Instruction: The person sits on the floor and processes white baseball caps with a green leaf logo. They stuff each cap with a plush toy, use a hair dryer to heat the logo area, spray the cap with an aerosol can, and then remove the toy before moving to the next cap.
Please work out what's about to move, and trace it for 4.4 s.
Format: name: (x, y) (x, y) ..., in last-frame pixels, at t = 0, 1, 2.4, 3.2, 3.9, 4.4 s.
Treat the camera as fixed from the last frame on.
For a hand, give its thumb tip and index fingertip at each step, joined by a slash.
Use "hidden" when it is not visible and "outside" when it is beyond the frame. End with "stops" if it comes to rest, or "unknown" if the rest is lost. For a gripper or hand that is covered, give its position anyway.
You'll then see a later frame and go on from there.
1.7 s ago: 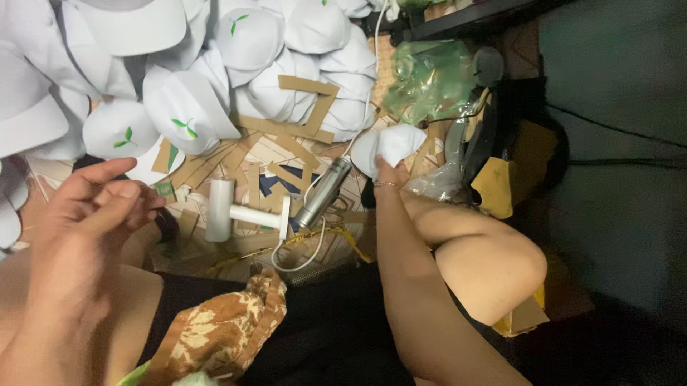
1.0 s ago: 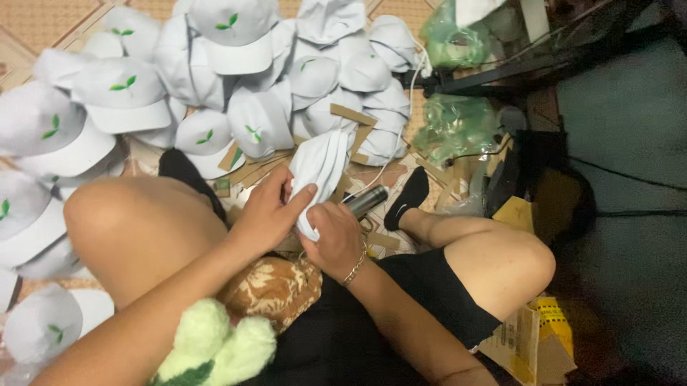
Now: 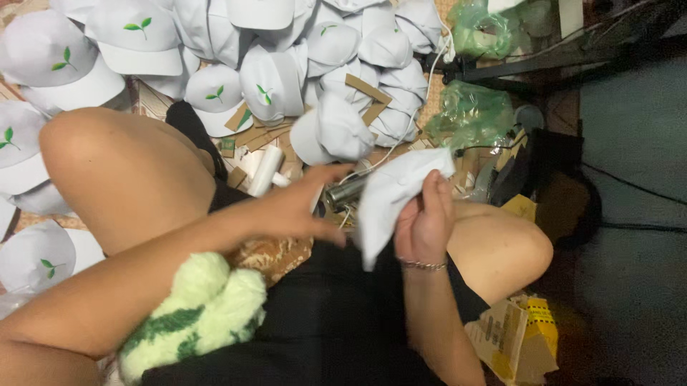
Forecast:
white cap with green leaf logo: (395, 195) (316, 179) (305, 264) (288, 261) (189, 242) (283, 327)
green striped plush turtle: (199, 313) (199, 313) (358, 179) (347, 173) (247, 83) (354, 141)
brown and green patterned cloth: (274, 255) (274, 255) (274, 255) (274, 255) (334, 268) (321, 259)
left hand: (344, 233)/(345, 165) (303, 163)/(308, 134) (311, 220)/(305, 192) (285, 230)/(283, 194) (150, 214)/(113, 161) (276, 284)/(282, 265)
right hand: (436, 173)/(426, 162) (348, 172)/(350, 148) (413, 217)/(437, 184) (337, 239)/(382, 187) (367, 274)/(362, 262) (299, 294)/(317, 260)

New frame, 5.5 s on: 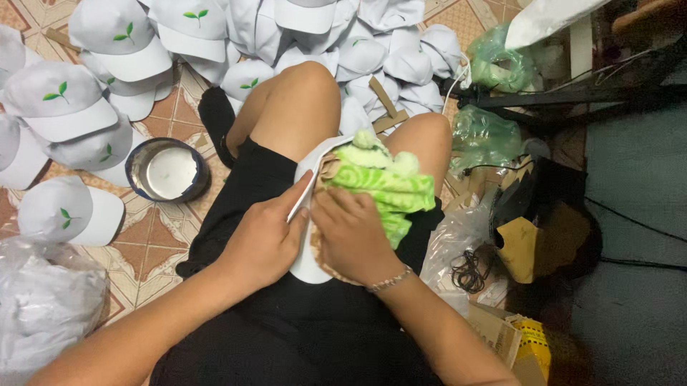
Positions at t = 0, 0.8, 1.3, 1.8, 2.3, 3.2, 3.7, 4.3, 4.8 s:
white cap with green leaf logo: (307, 214) (308, 202) (366, 187) (333, 180) (309, 196) (333, 240) (318, 239) (361, 136) (360, 148)
green striped plush turtle: (370, 159) (379, 183) (378, 190) (377, 197) (375, 205) hidden hidden (344, 225) (327, 221)
brown and green patterned cloth: (370, 202) (334, 209) (333, 204) (332, 197) (330, 189) hidden hidden (360, 166) (355, 167)
left hand: (307, 210)/(314, 166) (311, 246)/(309, 260) (376, 281)/(360, 252) (327, 266)/(327, 239) (319, 244)/(318, 254) (297, 289)/(291, 282) (301, 221)/(281, 177) (331, 164)/(329, 125) (336, 138)/(359, 144)
right hand: (320, 228)/(313, 202) (340, 239)/(330, 225) (337, 243)/(340, 238) (322, 222)/(323, 209) (330, 244)/(328, 229) (371, 224)/(383, 221) (324, 238)/(339, 211) (366, 188)/(367, 172) (349, 195)/(335, 175)

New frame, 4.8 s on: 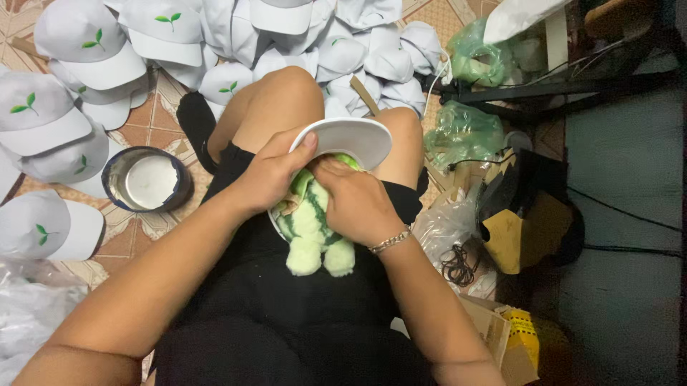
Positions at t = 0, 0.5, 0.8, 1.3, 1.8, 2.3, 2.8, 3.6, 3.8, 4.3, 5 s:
white cap with green leaf logo: (341, 145) (334, 235) (330, 227) (331, 224) (339, 187) (352, 159) (351, 156) (345, 67) (318, 46) (310, 19) outside
green striped plush turtle: (313, 220) hidden hidden hidden hidden (331, 231) (325, 224) hidden hidden hidden hidden
brown and green patterned cloth: (338, 164) hidden hidden hidden hidden (338, 183) (339, 175) hidden hidden hidden hidden
white handheld dryer: hidden hidden hidden hidden hidden hidden hidden (309, 157) (309, 157) (296, 164) (485, 48)
left hand: (315, 136)/(340, 141) (289, 290)/(346, 287) (297, 217)/(271, 161) (300, 202)/(282, 159) (313, 162)/(298, 117) (304, 191)/(310, 160) (295, 161)/(308, 142) (311, 85)/(338, 58) (294, 74)/(309, 58) (270, 56)/(292, 29) (302, 35)/outside
right hand: (335, 192)/(319, 173) (361, 220)/(382, 178) (348, 214)/(365, 176) (338, 221)/(348, 193) (360, 175)/(369, 157) (367, 207)/(368, 197) (362, 199)/(365, 188) (384, 85)/(425, 51) (333, 155)/(340, 142) (291, 197)/(298, 185) (403, 144)/(409, 127)

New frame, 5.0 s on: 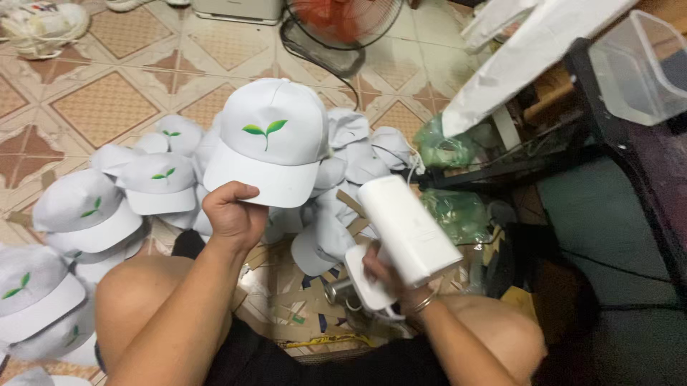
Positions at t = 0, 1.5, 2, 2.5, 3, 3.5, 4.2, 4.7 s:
white cap with green leaf logo: (268, 142) (290, 166) (291, 166) (294, 168) (302, 181) (295, 183) (267, 188) (279, 193)
white handheld dryer: (399, 241) (372, 184) (383, 182) (383, 185) (383, 195) (393, 198) (396, 197) (399, 200)
left hand: (248, 189)/(254, 153) (280, 216)/(286, 199) (277, 220)/(286, 200) (284, 222)/(289, 219) (298, 227)/(299, 230) (276, 228)/(275, 236) (220, 224)/(226, 224) (232, 230)/(252, 215)
right hand: (366, 255)/(370, 237) (344, 221)/(345, 223) (352, 219)/(353, 223) (350, 222)/(348, 228) (351, 232)/(352, 241) (359, 232)/(360, 240) (356, 237)/(357, 243) (364, 238)/(368, 249)

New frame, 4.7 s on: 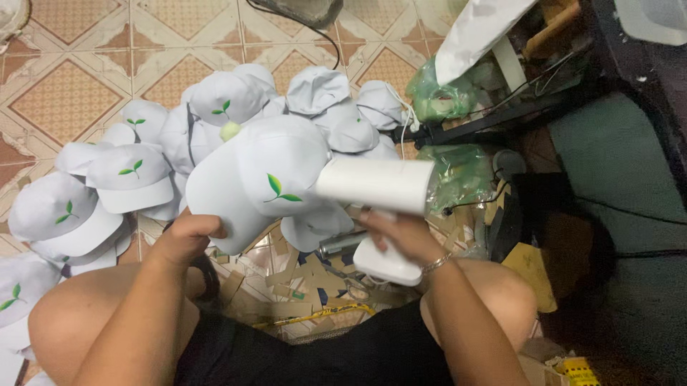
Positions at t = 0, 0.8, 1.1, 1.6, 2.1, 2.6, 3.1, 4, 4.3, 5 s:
white cap with green leaf logo: (261, 180) (284, 180) (294, 190) (286, 182) (283, 183) (274, 170) (279, 174) (270, 157) (271, 156) (257, 138)
green striped plush turtle: (231, 132) (248, 158) (253, 167) (252, 163) (244, 163) (233, 148) (227, 174) hidden hidden (341, 155)
white handheld dryer: (378, 198) (369, 191) (361, 195) (350, 200) (353, 196) (361, 189) (373, 186) (352, 192) (358, 190) (421, 164)
left hand: (215, 228)/(235, 208) (272, 236)/(281, 214) (283, 237)/(292, 212) (276, 236)/(290, 213) (276, 234)/(279, 211) (274, 226)/(275, 208) (301, 218)/(299, 196) (289, 213)/(287, 177) (282, 214)/(281, 174) (138, 166)/(204, 120)
right hand: (359, 219)/(366, 229) (349, 213)/(353, 216) (347, 218)/(349, 206) (345, 218)/(350, 203) (341, 211)/(348, 204) (342, 204)/(347, 208) (350, 194)/(356, 195) (332, 204)/(337, 208) (334, 205)/(339, 217) (394, 170)/(394, 174)

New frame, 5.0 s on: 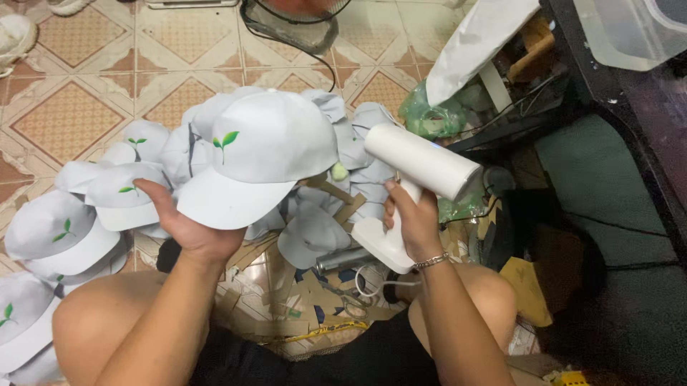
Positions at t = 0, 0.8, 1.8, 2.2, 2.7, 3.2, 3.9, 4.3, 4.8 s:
white cap with green leaf logo: (260, 155) (259, 172) (252, 169) (247, 166) (289, 185) (282, 187) (298, 218) (296, 222) (278, 240)
green striped plush turtle: (339, 170) hidden hidden hidden (267, 148) (255, 149) (280, 174) (276, 179) (277, 191)
white handheld dryer: (415, 179) (381, 190) (352, 213) (357, 210) (368, 207) (375, 200) (377, 192) (376, 184) (381, 203)
left hand: (148, 182)/(210, 139) (198, 208)/(236, 165) (189, 211)/(227, 163) (184, 222)/(211, 167) (231, 256)/(262, 203) (226, 261)/(253, 206) (226, 274)/(277, 231) (213, 277)/(260, 235) (191, 290)/(228, 242)
right hand: (390, 185)/(390, 189) (364, 204)/(363, 217) (350, 221)/(353, 232) (344, 228)/(344, 230) (356, 224)/(361, 227) (358, 221)/(363, 229) (364, 219)/(368, 224) (367, 216)/(373, 220) (377, 234)/(377, 235)

